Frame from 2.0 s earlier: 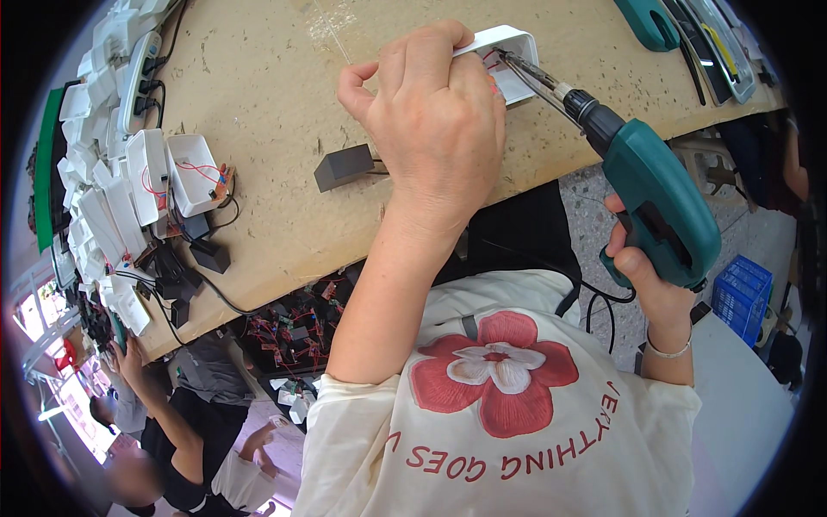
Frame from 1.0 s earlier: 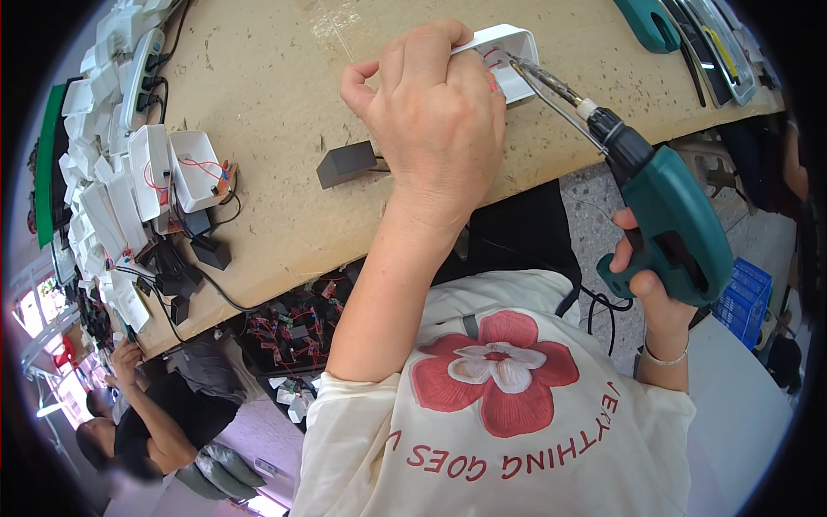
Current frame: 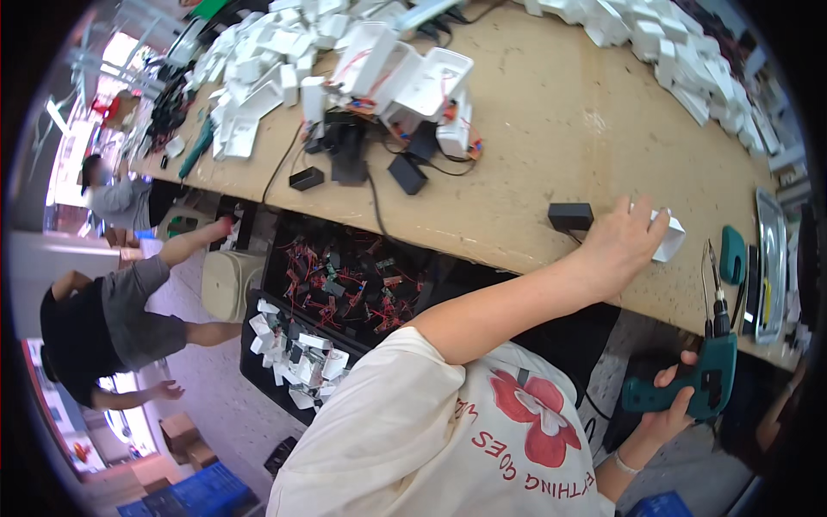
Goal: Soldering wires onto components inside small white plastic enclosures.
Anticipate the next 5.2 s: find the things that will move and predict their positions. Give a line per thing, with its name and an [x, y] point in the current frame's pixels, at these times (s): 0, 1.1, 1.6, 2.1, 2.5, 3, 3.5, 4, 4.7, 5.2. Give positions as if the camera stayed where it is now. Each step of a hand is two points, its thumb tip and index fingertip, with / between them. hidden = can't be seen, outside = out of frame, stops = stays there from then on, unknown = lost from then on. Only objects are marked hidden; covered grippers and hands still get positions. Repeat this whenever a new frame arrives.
teal soldering gun: [713, 368] [734, 226] [738, 228] [727, 247] [731, 259] [727, 247] [728, 243] [727, 242] [725, 236] [723, 213]
white enclosure with wired black module: [662, 235] [289, 406] hidden hidden hidden hidden hidden hidden hidden hidden
bunch of wired white enclosures: [366, 62] [366, 62] [366, 62] [366, 62] [420, 60] [421, 76] [389, 70] [289, 36] [155, 282] [296, 406]
left hand: [634, 257]/[657, 212] [296, 411]/[284, 410] [288, 385]/[264, 395] [305, 113]/[283, 90] [403, 82]/[406, 47] [411, 107]/[406, 44] [387, 92]/[366, 55] [295, 48]/[268, 40] [145, 312]/[136, 293] [291, 413]/[278, 421]
right hand: [687, 390]/[704, 354] [699, 235]/[712, 205] [693, 233]/[710, 215] [698, 252]/[715, 226] [698, 258]/[709, 235] [698, 251]/[708, 227] [694, 245]/[708, 223] [694, 244]/[709, 221] [696, 235]/[706, 213] [690, 220]/[704, 195]

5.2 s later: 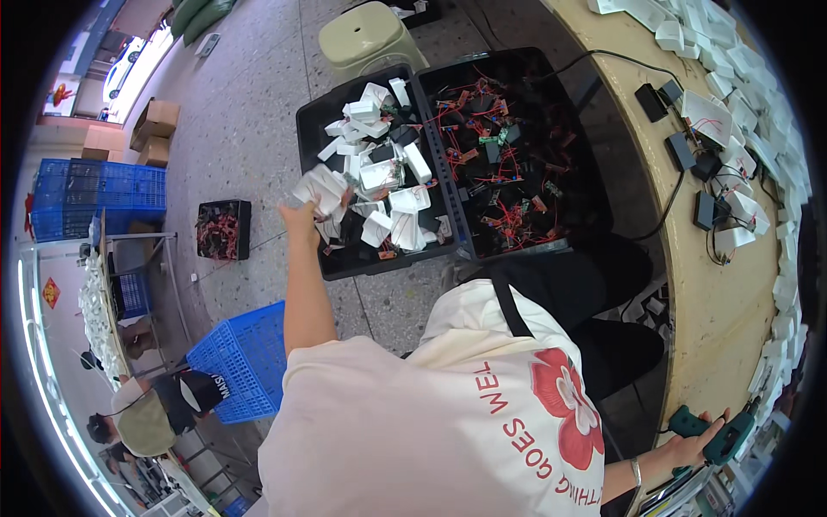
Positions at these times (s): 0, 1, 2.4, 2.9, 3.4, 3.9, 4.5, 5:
teal soldering gun: [730, 437] [716, 446] stops
bunch of wired white enclosures: [706, 120] [692, 119] [700, 31] [347, 74] hidden hidden hidden hidden
bunch of wired white enclosures: [743, 209] [743, 209] [743, 209] [743, 209] [743, 209] [741, 216] [727, 186] [760, 172]
left hand: [315, 194]/[289, 187] [717, 128]/[728, 107] [689, 9]/[705, 18] [339, 72]/[347, 64] [415, 31]/[393, 16] [735, 239]/[752, 185] [726, 189]/[732, 172] [758, 168]/[761, 162]
right hand: [722, 419]/[732, 419] [709, 430]/[719, 432] [709, 426]/[720, 427] [719, 425]/[727, 422] [712, 425]/[719, 422] [711, 429]/[723, 432] [708, 424]/[719, 426] [712, 426]/[721, 420]

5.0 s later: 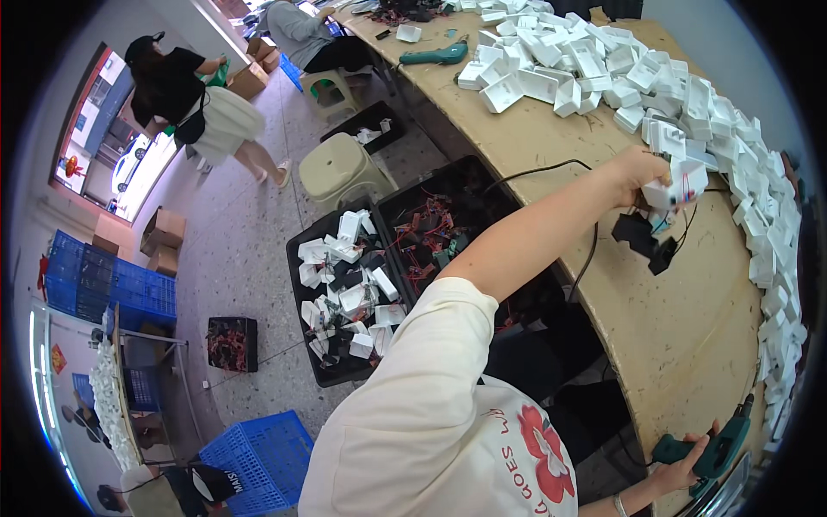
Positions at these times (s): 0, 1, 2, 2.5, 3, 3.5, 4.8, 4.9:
bunch of wired white enclosures: [672, 184] [298, 227] hidden hidden hidden hidden hidden hidden
bunch of black modules with red wires: hidden hidden hidden hidden [455, 266] [455, 280] [437, 256] [436, 252]
left hand: [667, 182]/[673, 172] [291, 231]/[300, 224] [566, 234]/[572, 210] [502, 265]/[498, 243] [475, 310]/[458, 266] [465, 315]/[468, 274] [439, 266]/[435, 236] [437, 264]/[434, 234]

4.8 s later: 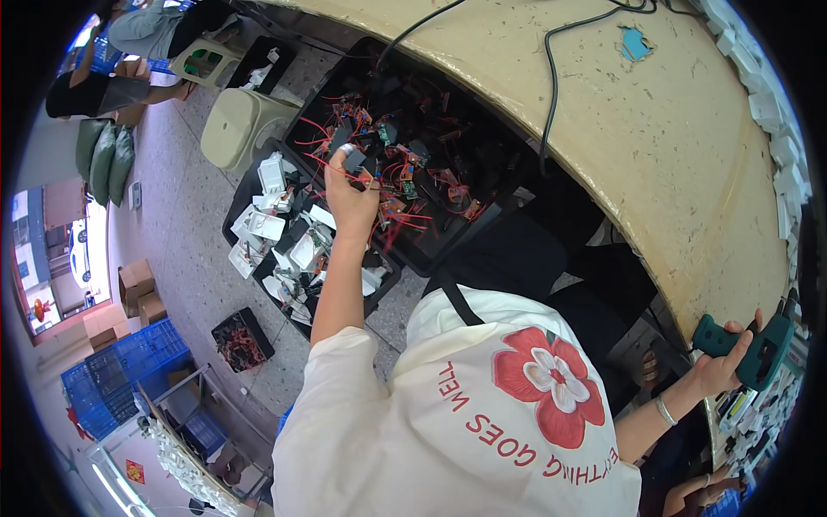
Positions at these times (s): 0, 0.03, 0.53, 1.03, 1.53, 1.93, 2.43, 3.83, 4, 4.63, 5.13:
teal soldering gun: [765, 350] [765, 351] [766, 347] [765, 337] [761, 348] [747, 389] [744, 387] [755, 387] [757, 379] [760, 372] [760, 370]
bunch of black modules with red wires: [362, 168] [359, 165] [285, 138] outside hidden [796, 235] [740, 219] stops
small circuit board with red wires: hidden hidden hidden hidden hidden hidden hidden hidden hidden [396, 193] [381, 176]
left hand: [370, 178]/[348, 149] [367, 177]/[345, 147] [290, 123]/[250, 95] unknown
right hand: [751, 330]/[764, 321] [751, 331]/[764, 321] [749, 329]/[765, 319] [748, 323]/[764, 315] [746, 335]/[761, 326] [734, 377]/[750, 372] [731, 381]/[746, 369] [749, 375]/[757, 348] [748, 364]/[756, 344] [752, 355]/[761, 337] [749, 352]/[759, 336]

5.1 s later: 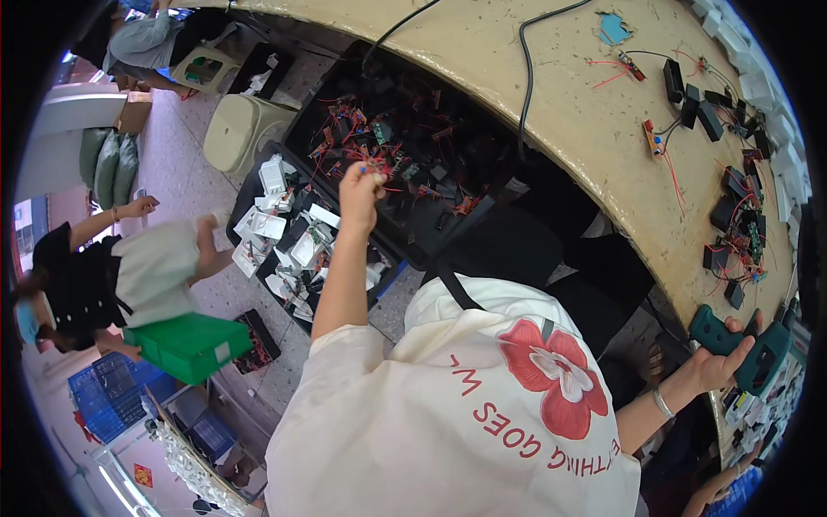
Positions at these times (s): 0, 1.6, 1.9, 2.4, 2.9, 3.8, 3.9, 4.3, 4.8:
teal soldering gun: [764, 357] [763, 362] [767, 356] [766, 355] [757, 352] [751, 365] [752, 363] [749, 368] [745, 379]
bunch of black modules with red wires: hidden hidden [452, 143] [395, 161] [282, 71] [690, 134] [698, 139] [706, 138] [706, 138]
left hand: [379, 176]/[376, 167] [462, 164]/[476, 123] [456, 172]/[469, 151] [377, 176]/[367, 153] [305, 82]/[268, 39] [672, 154]/[661, 76] [685, 174]/[679, 94] [668, 185]/[685, 119] unknown
right hand: [752, 338]/[761, 321] [751, 343]/[757, 324] [755, 341]/[763, 324] [755, 336]/[763, 320] [745, 335]/[758, 323] [740, 353]/[756, 344] [741, 350]/[756, 341] [737, 349]/[750, 341] [738, 360]/[749, 355]

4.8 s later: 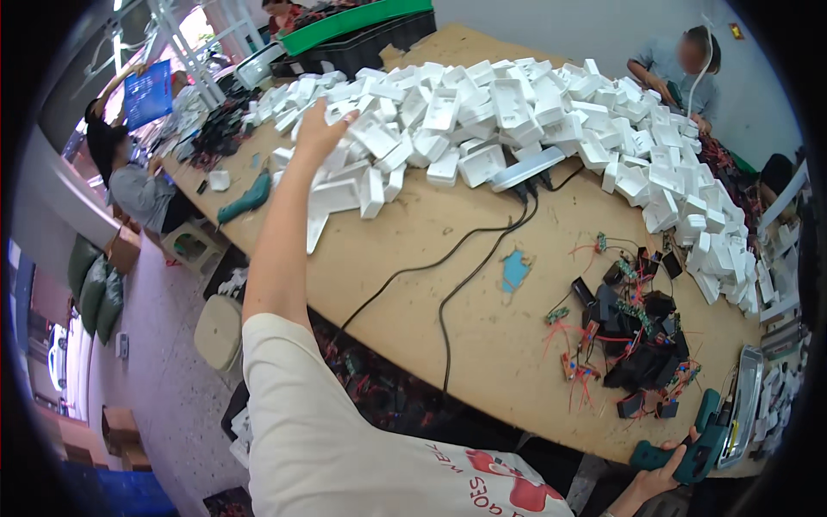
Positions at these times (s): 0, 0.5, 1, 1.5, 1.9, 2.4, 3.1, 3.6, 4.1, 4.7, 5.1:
handful of empty white enclosures: [476, 107] [476, 107] [476, 107] [494, 121] [504, 137] [569, 226] stops
handful of empty white enclosures: hidden hidden hidden hidden hidden [525, 123] [515, 131] [515, 132] [580, 177] [607, 248] [607, 248]
left hand: [359, 117]/[325, 102] [471, 67]/[450, 48] [529, 183]/[524, 163] [501, 95]/[467, 85] [516, 146]/[500, 138] [563, 237]/[555, 218] [513, 130]/[493, 108] [514, 138]/[500, 111] [575, 180]/[569, 168] [498, 171]/[507, 122] [468, 164]/[492, 139]
right hand: [687, 446]/[700, 434] [687, 452]/[688, 446] [683, 461]/[692, 447] [676, 454]/[671, 461] [682, 447]/[673, 454] [684, 440]/[685, 440] [664, 467]/[668, 461] [679, 446]/[675, 453] [686, 455]/[696, 442] stops

